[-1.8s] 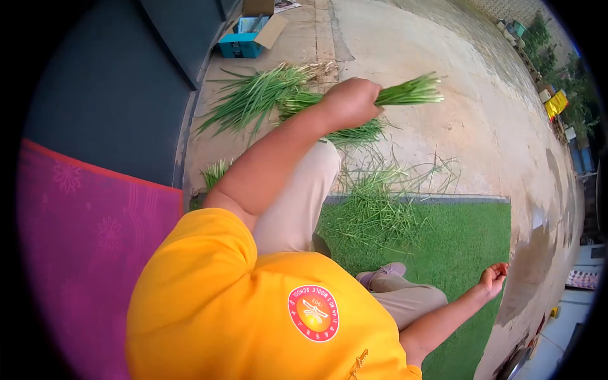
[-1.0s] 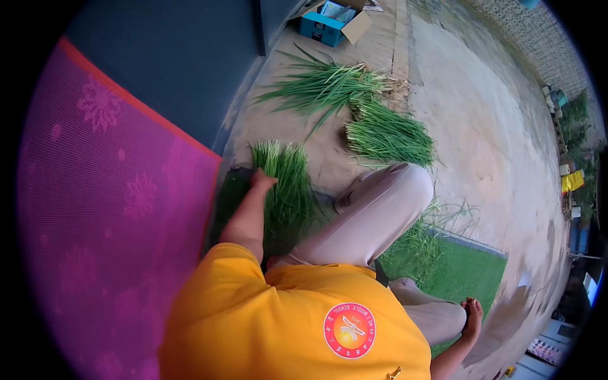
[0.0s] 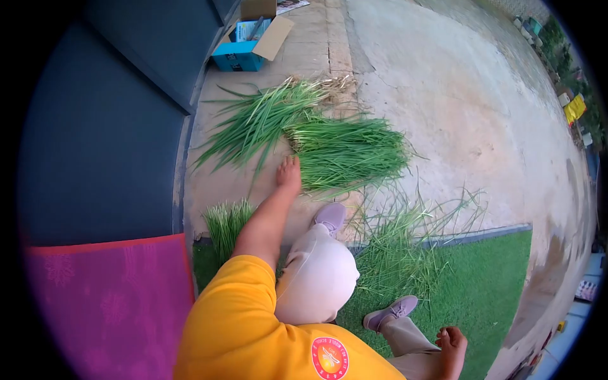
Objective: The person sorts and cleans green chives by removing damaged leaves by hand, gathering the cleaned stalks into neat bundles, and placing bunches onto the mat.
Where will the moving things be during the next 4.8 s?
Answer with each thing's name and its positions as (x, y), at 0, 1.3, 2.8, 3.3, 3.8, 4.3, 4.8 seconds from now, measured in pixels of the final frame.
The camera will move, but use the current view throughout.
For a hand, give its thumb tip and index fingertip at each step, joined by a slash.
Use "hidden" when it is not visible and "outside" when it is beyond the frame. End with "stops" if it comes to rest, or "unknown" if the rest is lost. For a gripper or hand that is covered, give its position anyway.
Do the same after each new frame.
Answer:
thick bunch of chives with brown root ends: hidden (334, 185) outside (483, 333) (488, 272) (484, 309) (485, 308)
left hand: (295, 167)/(295, 159) (317, 185)/(312, 184) (468, 371)/(479, 354) (529, 276)/(545, 217) (500, 262)/(500, 253) (485, 318)/(484, 309) (481, 319)/(481, 310)
right hand: (444, 332)/(441, 333) (445, 335)/(445, 332) outside/(420, 355) (466, 340)/(472, 326) (445, 314)/(477, 293) (513, 319)/(515, 310) (522, 331)/(524, 321)

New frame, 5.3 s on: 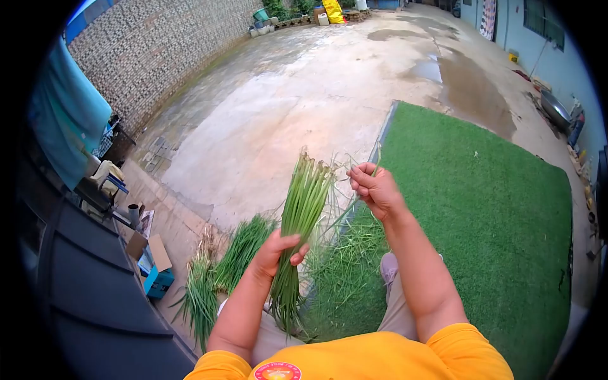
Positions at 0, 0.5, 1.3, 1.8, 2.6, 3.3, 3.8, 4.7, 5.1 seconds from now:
thick bunch of chives with brown root ends: (295, 233) (291, 234) (278, 241) (275, 240) (278, 245) (290, 234) (286, 230) (286, 228) (270, 231)
left hand: (298, 236)/(305, 232) (296, 247)/(301, 238) (285, 251)/(287, 243) (278, 246)/(286, 238) (286, 254)/(289, 245) (301, 242)/(298, 231) (298, 239)/(296, 224) (294, 241)/(293, 226) (281, 239)/(277, 227)
right hand: (351, 170)/(349, 175) (324, 200)/(323, 210) (327, 196)/(328, 205) (304, 219)/(302, 217) (320, 188)/(317, 187) (332, 195)/(331, 194) (388, 159)/(382, 161) (328, 186)/(325, 190) (346, 165)/(345, 174)

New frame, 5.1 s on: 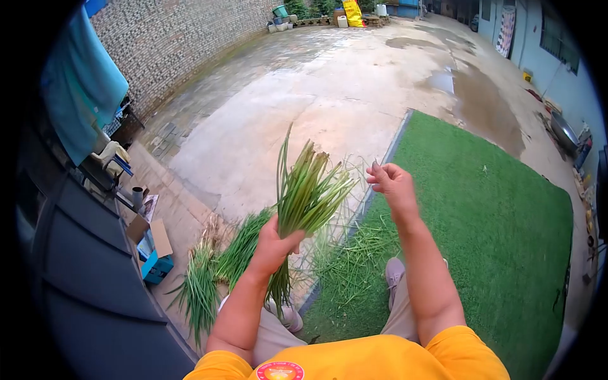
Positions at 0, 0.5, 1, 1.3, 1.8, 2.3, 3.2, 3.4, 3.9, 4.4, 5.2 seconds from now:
thick bunch of chives with brown root ends: (293, 223) (298, 224) (297, 227) (308, 227) (307, 228) (310, 227) (305, 234) (309, 233) (249, 223) (303, 223) (316, 224)
thin bunch of cleaned chive stalks: hidden hidden hidden hidden hidden hidden hidden hidden (415, 176) (393, 210) (388, 209)
left hand: (304, 231)/(300, 219) (310, 234)/(308, 222) (305, 225)/(309, 218) (320, 230)/(322, 223) (314, 226)/(318, 222) (319, 227)/(320, 224) (309, 222)/(318, 223) (313, 225)/(322, 223) (242, 206)/(251, 207) (312, 219)/(315, 214) (327, 221)/(329, 210)
right hand: (374, 164)/(371, 173) (396, 157)/(391, 162) (359, 191)/(363, 178) (351, 191)/(350, 192) (373, 177)/(369, 178) (355, 188)/(354, 194) (355, 184)/(352, 179) (357, 183)/(354, 184) (446, 160)/(440, 160) (390, 166)/(385, 172) (383, 173)/(379, 175)

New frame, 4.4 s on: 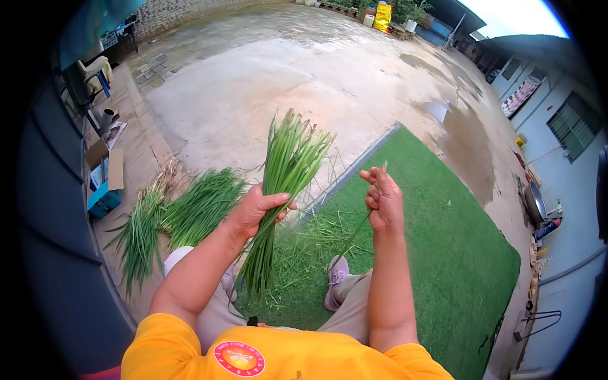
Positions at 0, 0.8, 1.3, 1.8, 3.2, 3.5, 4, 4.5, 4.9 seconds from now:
thick bunch of chives with brown root ends: (276, 195) (289, 200) (282, 190) (245, 182) (288, 206) (277, 196) (290, 195) (302, 202) (287, 200)
thin bunch of cleaned chive stalks: (369, 211) (364, 208) (367, 212) (366, 216) (330, 225) (358, 220) (350, 207) (356, 217) (357, 213)
left hand: (289, 193)/(291, 189) (303, 201)/(306, 190) (296, 187)/(296, 178) (251, 163)/(253, 160) (306, 199)/(303, 187) (293, 189)/(291, 182) (306, 197)/(304, 193) (312, 212)/(312, 206) (299, 206)/(296, 201)
right hand: (381, 168)/(373, 172) (371, 173)/(367, 172) (359, 183)/(355, 176) (367, 191)/(360, 190) (323, 185)/(313, 183) (344, 181)/(343, 177) (376, 167)/(364, 169) (353, 174)/(349, 177) (373, 171)/(368, 173)

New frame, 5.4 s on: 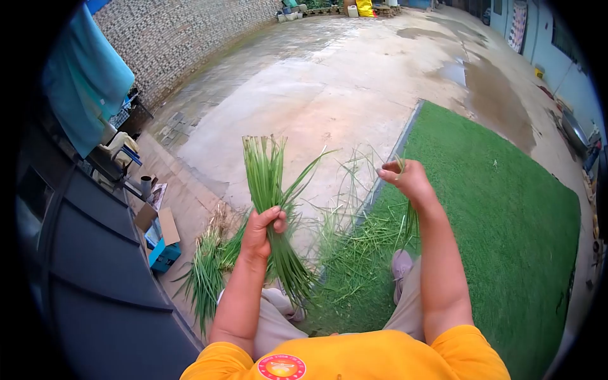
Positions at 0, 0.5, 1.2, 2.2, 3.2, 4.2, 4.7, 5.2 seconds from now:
thick bunch of chives with brown root ends: (274, 214) (293, 218) (270, 211) (294, 208) (319, 211) (322, 212) (309, 204) (323, 203)
thin bunch of cleaned chive stalks: (410, 204) (363, 210) (422, 184) (376, 212) (365, 213) (390, 191) (398, 184) (393, 209)
left hand: (276, 209)/(277, 207) (302, 215)/(303, 213) (273, 193)/(273, 194) (304, 188)/(298, 187) (332, 214)/(335, 200) (335, 213)/(332, 206) (316, 195)/(315, 190) (334, 200)/(332, 195)
right hand: (379, 171)/(385, 169) (350, 170)/(342, 175) (450, 148)/(443, 148) (370, 163)/(368, 170) (343, 170)/(347, 169) (409, 149)/(408, 152) (378, 183)/(382, 191) (378, 171)/(380, 174)

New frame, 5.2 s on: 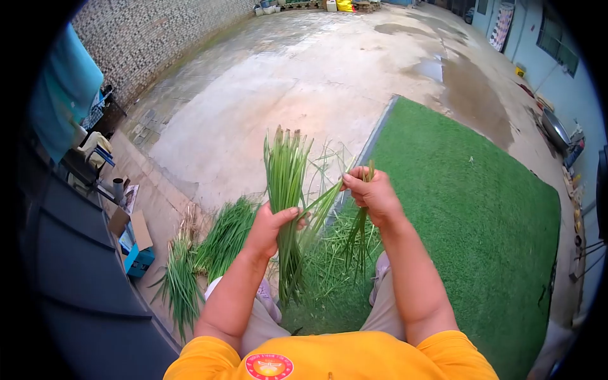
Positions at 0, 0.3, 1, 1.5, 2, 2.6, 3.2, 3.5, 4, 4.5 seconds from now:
thick bunch of chives with brown root ends: (286, 211) (261, 210) (286, 216) (285, 220) (289, 223) (267, 216) (214, 212) (225, 215) (288, 221) (275, 220)
thin bunch of cleaned chive stalks: (361, 217) (364, 212) (341, 225) (344, 225) (341, 228) (371, 206) (408, 187) (404, 191) (335, 221) (336, 224)
left hand: (297, 208)/(296, 202) (268, 198)/(268, 196) (304, 215)/(299, 203) (303, 223)/(304, 209) (301, 235)/(306, 214) (279, 218)/(281, 203) (209, 186)/(214, 187) (213, 186)/(221, 190) (287, 212)/(304, 213) (286, 214)/(286, 212)
right hand: (345, 177)/(347, 179) (363, 166)/(364, 170) (329, 185)/(332, 189) (329, 199)/(332, 199) (328, 203)/(326, 204) (387, 154)/(378, 159) (450, 157)/(437, 152) (442, 160)/(430, 155) (322, 171)/(325, 178) (333, 173)/(328, 179)

